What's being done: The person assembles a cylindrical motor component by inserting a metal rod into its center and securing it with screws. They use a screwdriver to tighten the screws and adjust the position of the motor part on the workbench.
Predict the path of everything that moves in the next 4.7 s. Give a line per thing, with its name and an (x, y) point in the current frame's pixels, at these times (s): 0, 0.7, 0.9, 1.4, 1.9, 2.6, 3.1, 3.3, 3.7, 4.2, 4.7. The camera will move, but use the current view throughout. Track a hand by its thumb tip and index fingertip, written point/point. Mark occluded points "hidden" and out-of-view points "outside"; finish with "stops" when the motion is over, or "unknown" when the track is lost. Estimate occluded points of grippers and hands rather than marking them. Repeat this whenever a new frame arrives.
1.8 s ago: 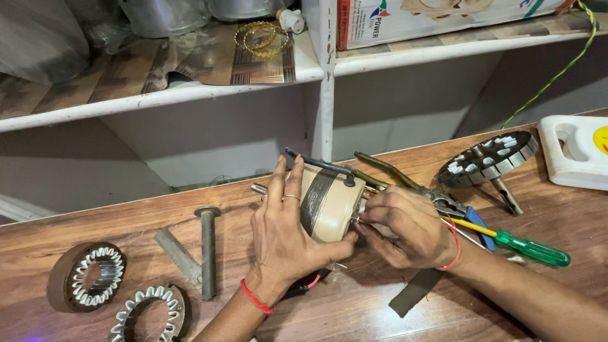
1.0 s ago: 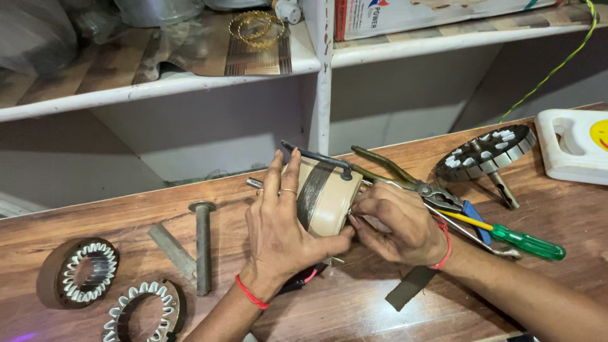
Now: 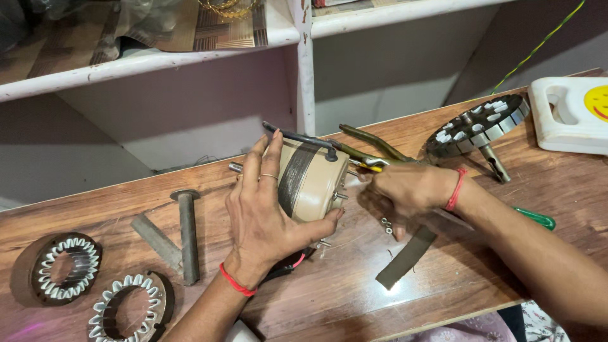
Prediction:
small steel hex nut: hidden hidden hidden (362, 199) (363, 182) (363, 184) (353, 198) (350, 203) (342, 214) (341, 214) hidden
left hand: (331, 211)/(274, 134) (329, 210)/(273, 132) (328, 213)/(274, 130) (327, 212)/(273, 130) (328, 213)/(274, 129) (333, 221)/(264, 119) (323, 199)/(259, 121) (310, 189)/(247, 123) (311, 195)/(251, 127) (311, 195)/(252, 129) (333, 203)/(267, 130)
right hand: (400, 236)/(390, 210) (383, 211)/(376, 203) (377, 217)/(372, 205) (375, 204)/(380, 198) (366, 187)/(369, 182) (369, 188)/(372, 181) (356, 224)/(350, 219) (359, 221)/(355, 216) (355, 217)/(357, 212) (350, 220)/(360, 209) (350, 219)/(355, 205)

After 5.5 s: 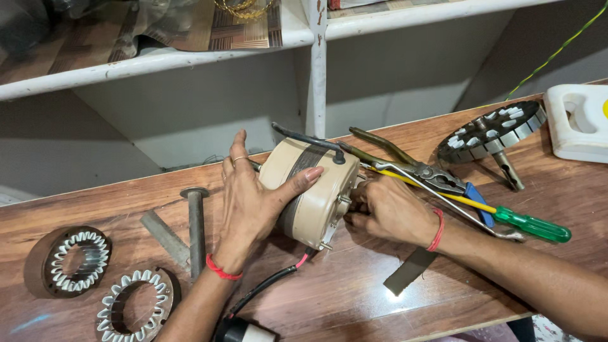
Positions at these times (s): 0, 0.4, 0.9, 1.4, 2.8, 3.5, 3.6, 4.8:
beige cylindrical motor with black band and cables: (307, 190) (306, 193) (296, 205) (294, 211) (299, 202) (296, 205) (296, 205) (293, 214)
small steel hex nut: hidden hidden hidden hidden hidden (373, 216) (371, 213) (362, 201)
left hand: (317, 177)/(237, 135) (258, 146)/(238, 130) (258, 168)/(262, 162) (260, 186)/(270, 186) (263, 174)/(269, 189) (257, 178)/(266, 188) (256, 179)/(265, 188) (261, 169)/(280, 147)
right hand: (357, 218)/(375, 213) (356, 219)/(376, 214) (350, 216)/(361, 210) (351, 217)/(356, 212) (358, 212)/(358, 211) (386, 210)/(377, 206) (387, 209)/(378, 204) (367, 209)/(366, 201)

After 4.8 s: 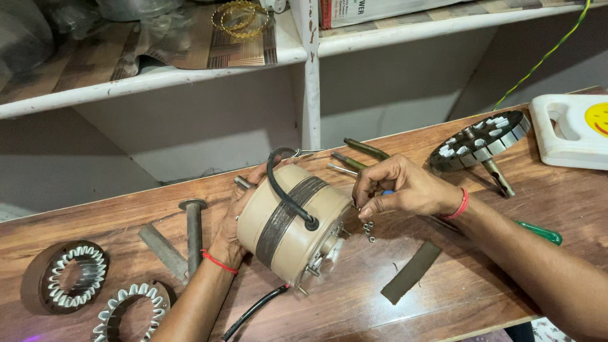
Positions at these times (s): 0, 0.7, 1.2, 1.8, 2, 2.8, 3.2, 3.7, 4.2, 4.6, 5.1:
beige cylindrical motor with black band and cables: (291, 223) (292, 220) (294, 218) (293, 221) (291, 222) (293, 199) (293, 199) (296, 203) (296, 212) stops
small steel hex nut: hidden hidden hidden hidden hidden (370, 224) (368, 222) (368, 189) (352, 177) stops
left hand: (259, 180)/(278, 158) (259, 178)/(275, 162) (263, 179)/(274, 167) (264, 184)/(275, 166) (262, 187)/(273, 167) (256, 167)/(267, 163) (260, 168)/(270, 163) (263, 172)/(274, 165) (265, 175)/(277, 167) (269, 183)/(281, 174) (242, 165)/(283, 168)
right hand: (363, 217)/(362, 210) (364, 214)/(374, 199) (367, 211)/(375, 199) (365, 210)/(372, 200) (359, 209)/(365, 199) (364, 201)/(364, 192) (376, 229)/(363, 221) (374, 191)/(373, 190) (358, 179)/(353, 176) stops

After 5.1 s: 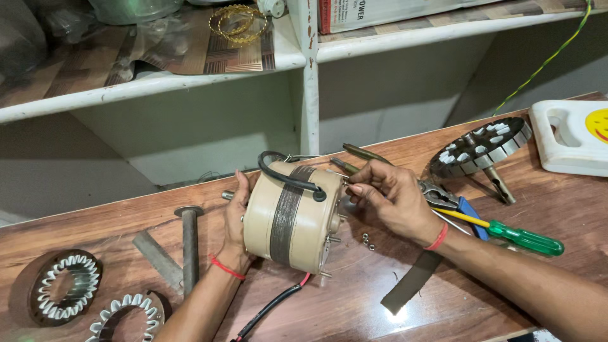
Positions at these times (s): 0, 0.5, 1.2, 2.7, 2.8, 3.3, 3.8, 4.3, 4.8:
right hand: (356, 187)/(353, 187) (354, 183)/(351, 180) (353, 184)/(352, 181) (355, 183)/(357, 178) (354, 183)/(358, 179) (358, 193)/(359, 181) (368, 188)/(361, 177) (376, 185)/(363, 173) (376, 183)/(362, 172)

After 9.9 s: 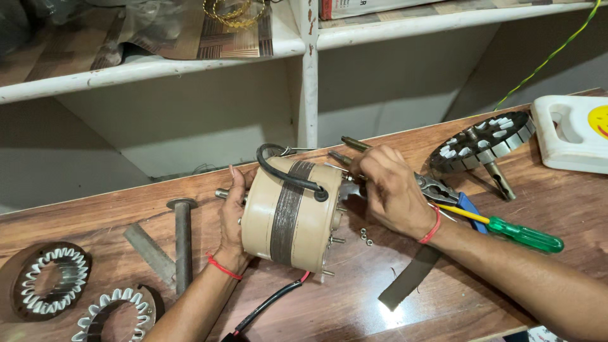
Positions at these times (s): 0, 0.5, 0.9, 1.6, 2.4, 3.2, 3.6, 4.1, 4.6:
left hand: (231, 168)/(276, 166) (230, 167)/(276, 164) (231, 167)/(276, 164) (231, 167)/(276, 164) (229, 166)/(275, 164) (231, 167)/(275, 165) (232, 167)/(276, 165) (231, 168)/(277, 165) (245, 169)/(281, 172)
right hand: (377, 181)/(358, 171) (376, 183)/(358, 171) (376, 182)/(357, 168) (376, 180)/(356, 169) (375, 182)/(355, 171) (356, 191)/(355, 172) stops

